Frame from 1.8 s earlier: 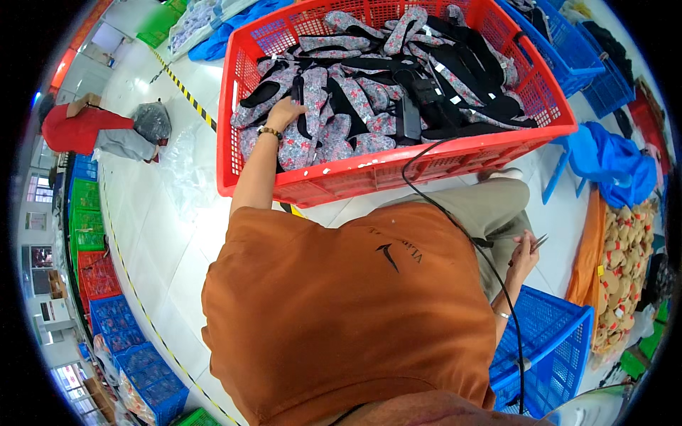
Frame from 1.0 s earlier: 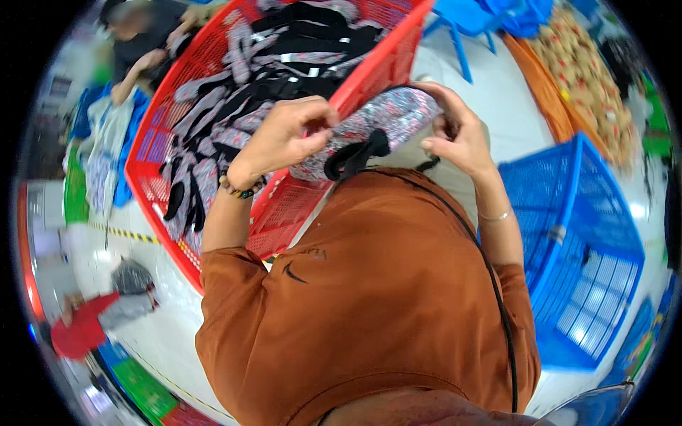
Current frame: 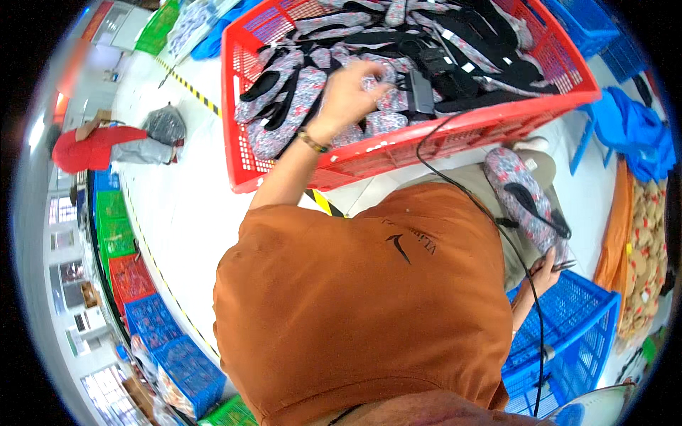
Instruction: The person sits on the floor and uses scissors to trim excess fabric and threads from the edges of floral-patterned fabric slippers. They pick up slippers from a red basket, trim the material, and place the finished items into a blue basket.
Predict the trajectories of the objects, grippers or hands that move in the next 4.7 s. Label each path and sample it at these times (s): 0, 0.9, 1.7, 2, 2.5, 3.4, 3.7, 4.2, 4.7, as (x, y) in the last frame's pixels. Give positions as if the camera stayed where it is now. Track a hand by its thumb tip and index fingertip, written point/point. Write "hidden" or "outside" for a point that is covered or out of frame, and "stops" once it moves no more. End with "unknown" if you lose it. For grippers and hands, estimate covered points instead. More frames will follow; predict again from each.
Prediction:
thread snip scissors with red handles: (562, 265) hidden (558, 238) (567, 266) (581, 274) (610, 294) (610, 288) (609, 276) (607, 260)
floral slipper with black lining: (272, 85) (274, 100) (402, 16) (556, 220) (544, 217) (609, 211) (574, 177) (585, 211) (565, 222)
floral slipper with black sole: hidden (317, 113) (428, 63) (516, 240) (511, 241) (529, 250) stops
floral slipper with black sole: hidden (300, 97) (425, 46) (536, 235) (535, 240) (579, 203) stops
left hand: (387, 88)/(381, 70) (319, 138)/(297, 105) (367, 80)/(388, 29) (504, 206)/(532, 220) (491, 227)/(533, 236) (572, 178)/(596, 126) (575, 135)/(591, 99) (581, 183)/(627, 196) (575, 186)/(603, 204)
right hand: (554, 249)/(548, 260) (551, 281)/(556, 280) (552, 236)/(552, 237) (562, 262)/(559, 251) (548, 259)/(552, 257) (609, 278)/(607, 274) (538, 251)/(546, 246) (585, 215)/(622, 222) (598, 230)/(603, 224)

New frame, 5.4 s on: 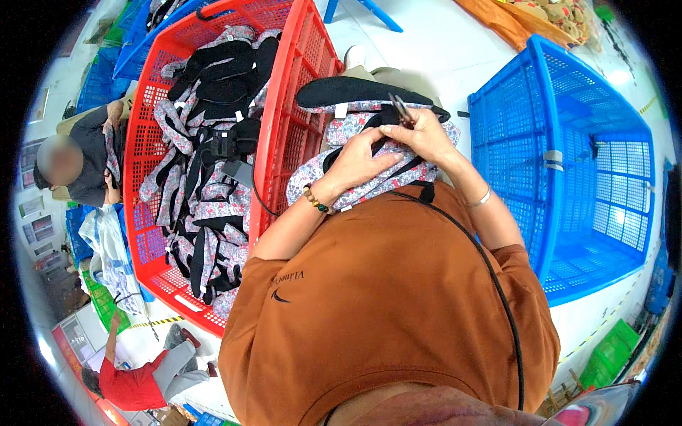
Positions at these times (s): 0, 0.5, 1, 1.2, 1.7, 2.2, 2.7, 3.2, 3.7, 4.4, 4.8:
thread snip scissors with red handles: (403, 111) (406, 101) (417, 127) (407, 136) (396, 141) (395, 143) (435, 113) (407, 138) (405, 140) (409, 98) (432, 116)
floral slipper with black lining: (346, 165) (327, 166) (326, 155) (327, 159) (324, 168) stops
left hand: (398, 157)/(395, 136) (365, 116)/(376, 107) (343, 117)/(349, 116) (349, 119)/(357, 117) (357, 120)/(374, 125) (358, 124)/(373, 132) (356, 126)/(368, 135) (345, 123)/(368, 129) (359, 129)/(369, 136) (401, 162)/(390, 134) (388, 155)/(375, 133)
right hand: (385, 129)/(389, 133) (377, 121)/(385, 129) (421, 147)/(432, 147) (409, 154)/(425, 143) (401, 155)/(422, 147) (401, 155)/(420, 154) (437, 114)/(444, 128) (411, 150)/(423, 146) (408, 155)/(429, 146) (395, 124)/(401, 122) (437, 122)/(437, 126)

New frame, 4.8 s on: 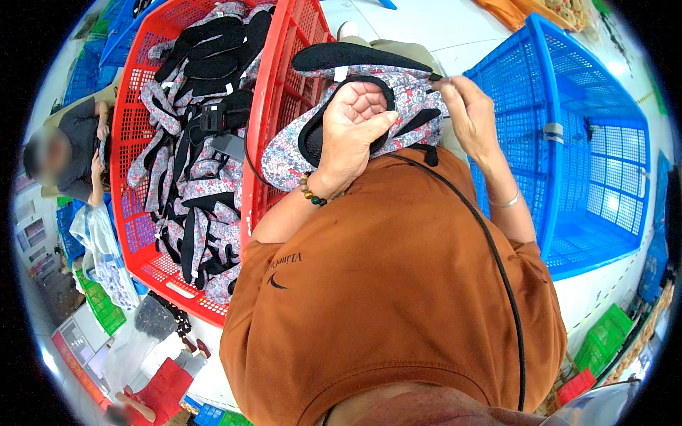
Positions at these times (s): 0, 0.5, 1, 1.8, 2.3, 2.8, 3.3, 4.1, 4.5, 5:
thread snip scissors with red handles: (437, 79) (410, 102) (400, 93) (423, 74) (436, 87) (422, 98) (401, 104) (404, 93) (408, 98) (393, 110)
floral slipper with black lining: (330, 130) (326, 130) (325, 130) (324, 131) (328, 130) (335, 122) (334, 121) (329, 138) (340, 145) (302, 190)
left hand: (394, 114)/(380, 91) (387, 115)/(375, 90) (390, 114)/(378, 88) (392, 118)/(380, 92) (383, 125)/(373, 88) (369, 112)/(360, 76) (368, 110)/(361, 76) (391, 131)/(388, 98) (348, 121)/(361, 88) (348, 135)/(356, 135)
right hand: (443, 84)/(441, 89) (413, 112)/(421, 110) (401, 105)/(417, 107) (416, 86)/(425, 84) (416, 94)/(422, 82) (408, 112)/(422, 102) (396, 119)/(414, 107) (390, 115)/(407, 85) (397, 115)/(393, 95) (384, 128)/(380, 133)

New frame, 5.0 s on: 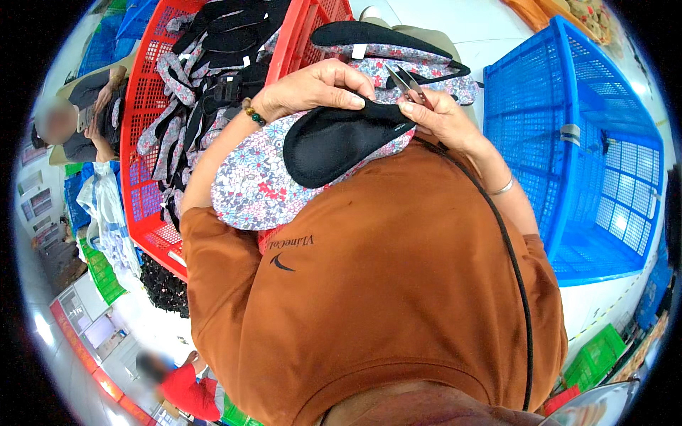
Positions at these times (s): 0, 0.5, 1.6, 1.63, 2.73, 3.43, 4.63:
thread snip scissors with red handles: (410, 87) (414, 100) (420, 95) (416, 89) (422, 116) stops
left hand: (362, 107)/(371, 109) (366, 95)/(381, 105) (375, 105)/(385, 103) (374, 105)/(384, 103) (382, 104)/(385, 111) (383, 106)/(394, 113) (387, 108)/(399, 118)
right hand: (400, 105)/(395, 109) (388, 120)/(388, 96) (394, 98)/(397, 91) (395, 94)/(397, 90) (425, 129)/(449, 127) (427, 133)/(447, 123) (426, 123)/(449, 109)

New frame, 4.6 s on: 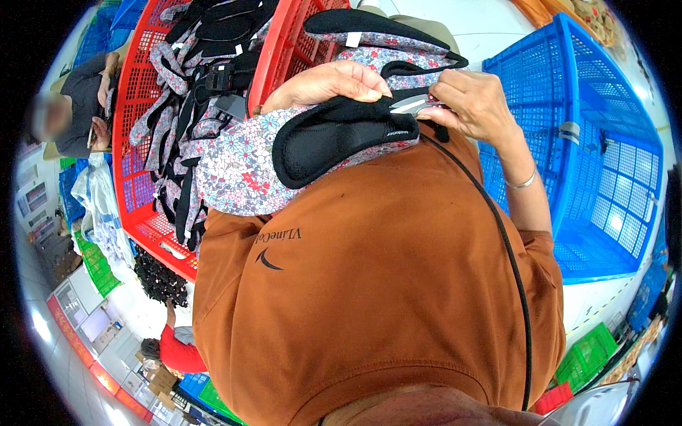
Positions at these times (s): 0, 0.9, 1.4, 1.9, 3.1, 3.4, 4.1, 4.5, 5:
thread snip scissors with red handles: (416, 104) (446, 68) (450, 52) (444, 16) (372, 25) (395, 12) (388, 45) (396, 34) (414, 22)
floral slipper with black lining: (303, 152) (306, 156) (304, 158) (302, 158) (311, 104) (309, 102) (306, 109) (313, 111) (321, 108)
left hand: (380, 97)/(392, 108) (366, 97)/(384, 98) (360, 107)/(377, 98) (357, 111)/(375, 88) (321, 14)/(323, 15) (318, 18)/(340, 7) (319, 18)/(334, 13) (340, 24)/(353, 18) (336, 83)/(338, 26)
right hand: (420, 114)/(445, 100) (420, 83)/(424, 66) (422, 66)/(425, 60) (416, 44)/(427, 54) (360, 46)/(365, 16) (364, 57)/(358, 19) (364, 93)/(359, 32) (368, 69)/(373, 27) (379, 54)/(386, 18)

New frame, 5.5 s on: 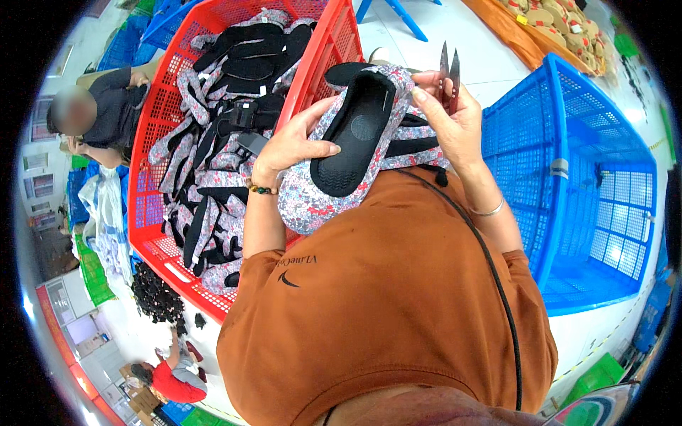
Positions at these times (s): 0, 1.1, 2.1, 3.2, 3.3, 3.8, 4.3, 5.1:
thread snip scissors with red handles: (449, 79) hidden (439, 80) (428, 94) (427, 93) (439, 81) (435, 85) (430, 88)
floral slipper with black lining: (346, 147) (353, 111) (353, 95) (360, 107) (360, 108) (369, 108) (374, 118) (372, 109)
left hand: (339, 152)/(343, 100) (345, 69)/(369, 71) (335, 121)/(350, 85) (341, 127)/(358, 97) (343, 125)/(358, 96) (358, 128)/(362, 99) (373, 144)/(364, 110) (367, 146)/(349, 125)
right hand: (414, 96)/(414, 79) (395, 140)/(375, 108) (426, 101)/(440, 93) (423, 110)/(440, 99) (423, 108)/(440, 99) (434, 92)/(447, 93) (425, 100)/(444, 96) (429, 105)/(449, 98)

